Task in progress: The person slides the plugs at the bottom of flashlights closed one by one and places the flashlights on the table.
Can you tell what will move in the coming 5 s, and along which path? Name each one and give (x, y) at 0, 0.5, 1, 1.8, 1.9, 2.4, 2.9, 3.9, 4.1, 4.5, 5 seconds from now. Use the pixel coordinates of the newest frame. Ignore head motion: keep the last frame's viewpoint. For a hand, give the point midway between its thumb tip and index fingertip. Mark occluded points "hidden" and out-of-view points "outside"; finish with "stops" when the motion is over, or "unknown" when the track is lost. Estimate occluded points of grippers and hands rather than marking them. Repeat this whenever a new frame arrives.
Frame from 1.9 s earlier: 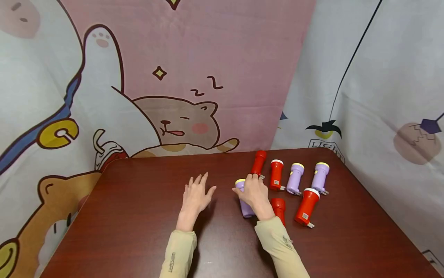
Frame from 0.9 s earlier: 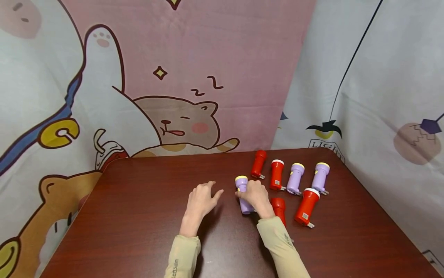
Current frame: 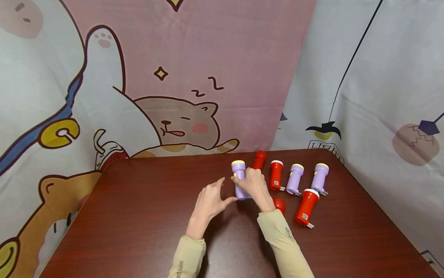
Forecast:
left hand: (232, 189) (240, 188) (241, 188) (239, 189) stops

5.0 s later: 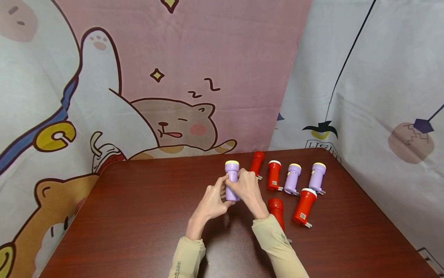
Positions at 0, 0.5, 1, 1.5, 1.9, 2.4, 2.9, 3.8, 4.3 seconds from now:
purple flashlight with yellow rim: (232, 181) (224, 178) (202, 181) (176, 191) (170, 194) (169, 197) (165, 197) (169, 197) (169, 197)
left hand: (234, 189) (220, 185) (165, 178) (149, 186) (149, 187) (151, 190) (161, 193) (170, 197) (171, 197)
right hand: (235, 181) (225, 177) (201, 179) (175, 189) (169, 192) (168, 195) (176, 192) (245, 157) (259, 161)

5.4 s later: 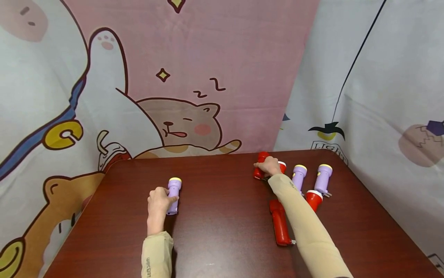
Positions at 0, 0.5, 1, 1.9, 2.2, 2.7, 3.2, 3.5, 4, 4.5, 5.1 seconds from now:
all-red flashlight: (261, 165) (257, 159) (251, 157) (237, 167) (235, 169) (233, 173) (232, 175) (232, 176) stops
left hand: (174, 197) (175, 197) (175, 197) (176, 197) (175, 198) (175, 197) (193, 180) (219, 182) (233, 186) stops
right hand: (262, 167) (259, 161) (252, 161) (239, 169) (237, 172) (235, 176) (234, 178) (234, 178) (233, 180) stops

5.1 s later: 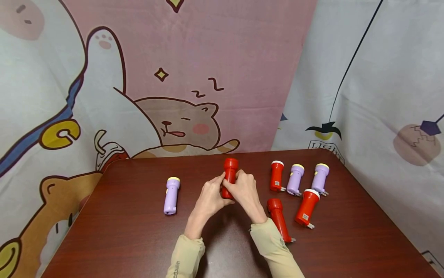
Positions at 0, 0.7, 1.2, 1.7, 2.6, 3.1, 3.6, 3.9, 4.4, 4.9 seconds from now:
left hand: (232, 187) (232, 187) (231, 187) (231, 187) (229, 188) (228, 189) (227, 188) (228, 192) (224, 194) (183, 186)

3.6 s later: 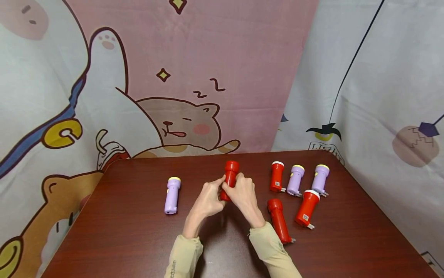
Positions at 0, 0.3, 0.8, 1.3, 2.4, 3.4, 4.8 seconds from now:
all-red flashlight: (230, 181) (228, 183) (227, 184) (229, 185) (210, 190) (189, 195) (186, 194)
left hand: (228, 188) (229, 192) (225, 194) (184, 186) (174, 196) stops
right hand: (232, 184) (231, 186) (229, 186) (231, 187) (210, 193) (187, 198) (186, 196)

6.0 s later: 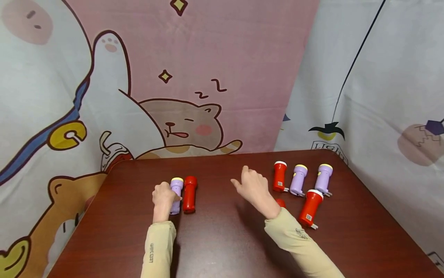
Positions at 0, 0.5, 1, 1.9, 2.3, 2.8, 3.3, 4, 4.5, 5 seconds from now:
all-red flashlight: (282, 216) (282, 216) (281, 220) (282, 221) (280, 219) (276, 215) (273, 212) (262, 202) (252, 193) (247, 189)
left hand: (176, 196) (176, 196) (176, 196) (177, 197) (176, 197) (177, 197) (177, 196) (181, 182) (198, 180) (219, 180)
right hand: (241, 180) (280, 197) (283, 216) (283, 218) (282, 216) (279, 211) (275, 208) (265, 197) (255, 188) (249, 184)

